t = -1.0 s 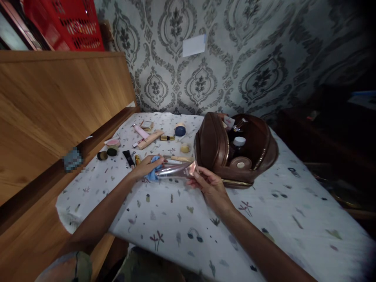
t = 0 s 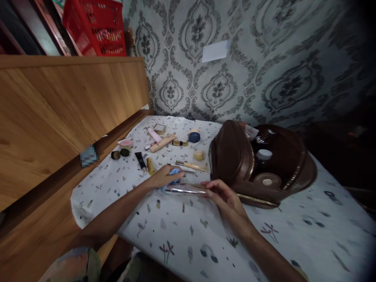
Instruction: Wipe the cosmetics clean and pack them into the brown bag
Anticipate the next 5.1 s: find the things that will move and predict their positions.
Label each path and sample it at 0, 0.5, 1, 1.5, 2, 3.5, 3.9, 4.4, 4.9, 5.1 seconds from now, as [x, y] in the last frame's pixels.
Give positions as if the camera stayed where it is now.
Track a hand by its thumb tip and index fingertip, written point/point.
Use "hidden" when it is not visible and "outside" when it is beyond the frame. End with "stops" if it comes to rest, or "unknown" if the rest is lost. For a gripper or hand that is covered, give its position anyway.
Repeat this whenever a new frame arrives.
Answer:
blue cloth: [173, 177] [172, 182] [162, 171] [138, 160] [144, 157] [239, 145] [174, 153] [174, 164] [148, 154] [137, 153]
shiny rose-gold squeeze tube: [187, 190] [189, 186] [181, 177] [182, 180] stops
left hand: [185, 173]/[184, 178] [182, 194]/[186, 183] [174, 165]/[173, 165] [143, 153]/[140, 153] [152, 146]/[150, 146] [254, 144]/[257, 142] [184, 149]/[184, 148] [179, 166]/[178, 164] [155, 148]/[155, 147] [145, 147]/[143, 150]
right hand: [206, 189]/[207, 190] [203, 191]/[201, 185] [199, 194]/[197, 188] [199, 194]/[197, 192] [200, 194]/[197, 192] [204, 197]/[200, 195] stops

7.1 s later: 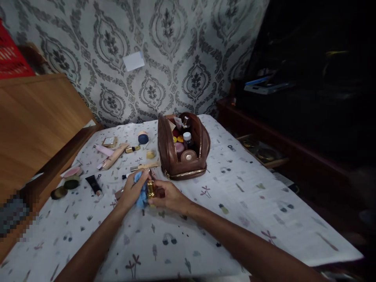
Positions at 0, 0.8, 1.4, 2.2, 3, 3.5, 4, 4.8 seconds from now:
blue cloth: [141, 193] [142, 195] [138, 189] [146, 186] [142, 184] [147, 179] [166, 161] [166, 163]
ornate gold cosmetic tube: [150, 189] [152, 182] [145, 180] [151, 184] [150, 184] [159, 178] [188, 124] hidden
left hand: [149, 170]/[149, 181] [147, 170]/[146, 176] [134, 163]/[139, 170] [158, 188]/[153, 184] [156, 187]/[153, 182] [160, 182]/[158, 170] [172, 160]/[176, 150] [168, 162]/[173, 151]
right hand: [145, 203]/[150, 194] [152, 181]/[154, 175] [151, 183]/[154, 177] [157, 174]/[163, 182] [157, 174]/[157, 174] [168, 170]/[166, 172] [192, 118]/[190, 118] [173, 135]/[167, 133]

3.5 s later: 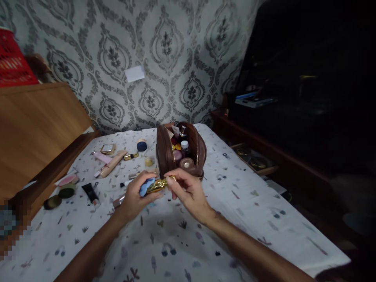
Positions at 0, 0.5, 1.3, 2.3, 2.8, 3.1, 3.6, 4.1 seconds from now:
blue cloth: [146, 186] [165, 168] stops
ornate gold cosmetic tube: [159, 185] [183, 135] hidden hidden hidden hidden hidden hidden
left hand: [160, 189]/[157, 177] [171, 167]/[174, 158] [167, 169]/[172, 158] [164, 170]/[171, 158] stops
right hand: [168, 177]/[166, 179] [189, 129]/[187, 129] [171, 143]/[166, 141] [170, 145]/[165, 143] [173, 142]/[168, 135] [173, 147]/[166, 141] [172, 147]/[166, 144] [172, 148]/[165, 139]

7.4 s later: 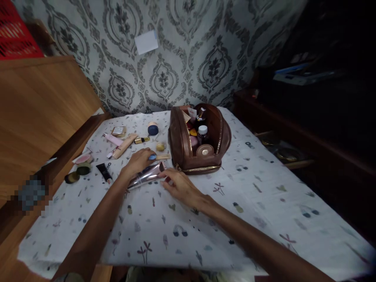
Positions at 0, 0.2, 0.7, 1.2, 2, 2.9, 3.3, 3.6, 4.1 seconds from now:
blue cloth: [152, 158] [151, 158] [136, 156] [135, 155] [155, 184] [164, 190] [163, 183] [163, 184] [163, 189]
gold bottle with black bands: [142, 140] [142, 140] [142, 140] [143, 143] [161, 166] [173, 184] [172, 178] [172, 179] [172, 183]
left hand: [153, 158]/[156, 157] [153, 159]/[154, 159] [140, 142]/[142, 134] [143, 146]/[143, 143] [163, 168]/[166, 165] [167, 192]/[170, 180] [171, 184]/[175, 179] [171, 186]/[175, 180] [167, 191]/[170, 180]
right hand: [162, 182]/[158, 180] [159, 183]/[155, 181] [161, 184]/[155, 180] [162, 186]/[157, 184] [182, 178]/[180, 185] [207, 131]/[205, 134] [207, 130]/[211, 138] [208, 131]/[209, 136] [202, 126]/[201, 129]

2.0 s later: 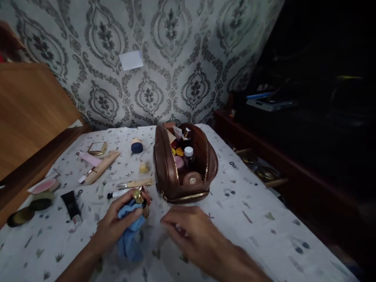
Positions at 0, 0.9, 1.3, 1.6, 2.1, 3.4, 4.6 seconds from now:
blue cloth: [130, 229] [145, 227] [143, 221] [143, 222] [144, 227] [147, 230] [159, 254]
gold bottle with black bands: [140, 201] [155, 217] [154, 212] [154, 213] [155, 216] [164, 222] [169, 216]
left hand: [142, 206]/[146, 197] [148, 230]/[153, 212] [152, 223]/[158, 213] [152, 224]/[158, 214] [148, 229]/[153, 211] [153, 212]/[154, 202] [166, 226]/[165, 210]
right hand: [165, 221]/[162, 230] [192, 154]/[190, 156] [191, 153]/[196, 162] [192, 154]/[194, 159] [186, 148]/[186, 150] [161, 241]/[168, 237] [171, 233]/[168, 221]

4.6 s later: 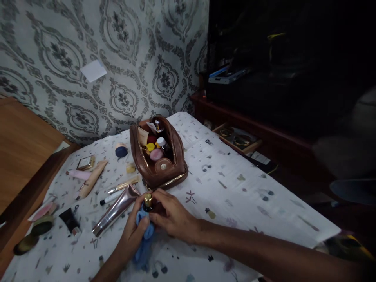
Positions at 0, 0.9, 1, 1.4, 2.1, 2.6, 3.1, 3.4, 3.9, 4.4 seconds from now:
blue cloth: [143, 237] [134, 236] [132, 238] [129, 240] [130, 241] [135, 238] [125, 174] [125, 174] [125, 177] [133, 186]
gold bottle with black bands: [148, 203] [146, 206] [145, 207] [145, 209] [142, 213] [147, 206] [161, 161] [148, 146] [145, 150] [144, 136]
left hand: [145, 211]/[148, 200] [131, 196]/[138, 202] [129, 196]/[138, 202] [129, 196]/[136, 202] [132, 199]/[139, 205] [138, 196]/[143, 200] [126, 177]/[140, 162] [129, 176]/[140, 162] stops
right hand: [151, 216]/[146, 207] [146, 210]/[144, 206] [147, 209]/[145, 206] [147, 212]/[147, 210] [154, 215]/[141, 208] [151, 212]/[149, 210] [156, 167]/[160, 145] [148, 149]/[141, 138] [151, 154]/[140, 151] [135, 139]/[138, 136]

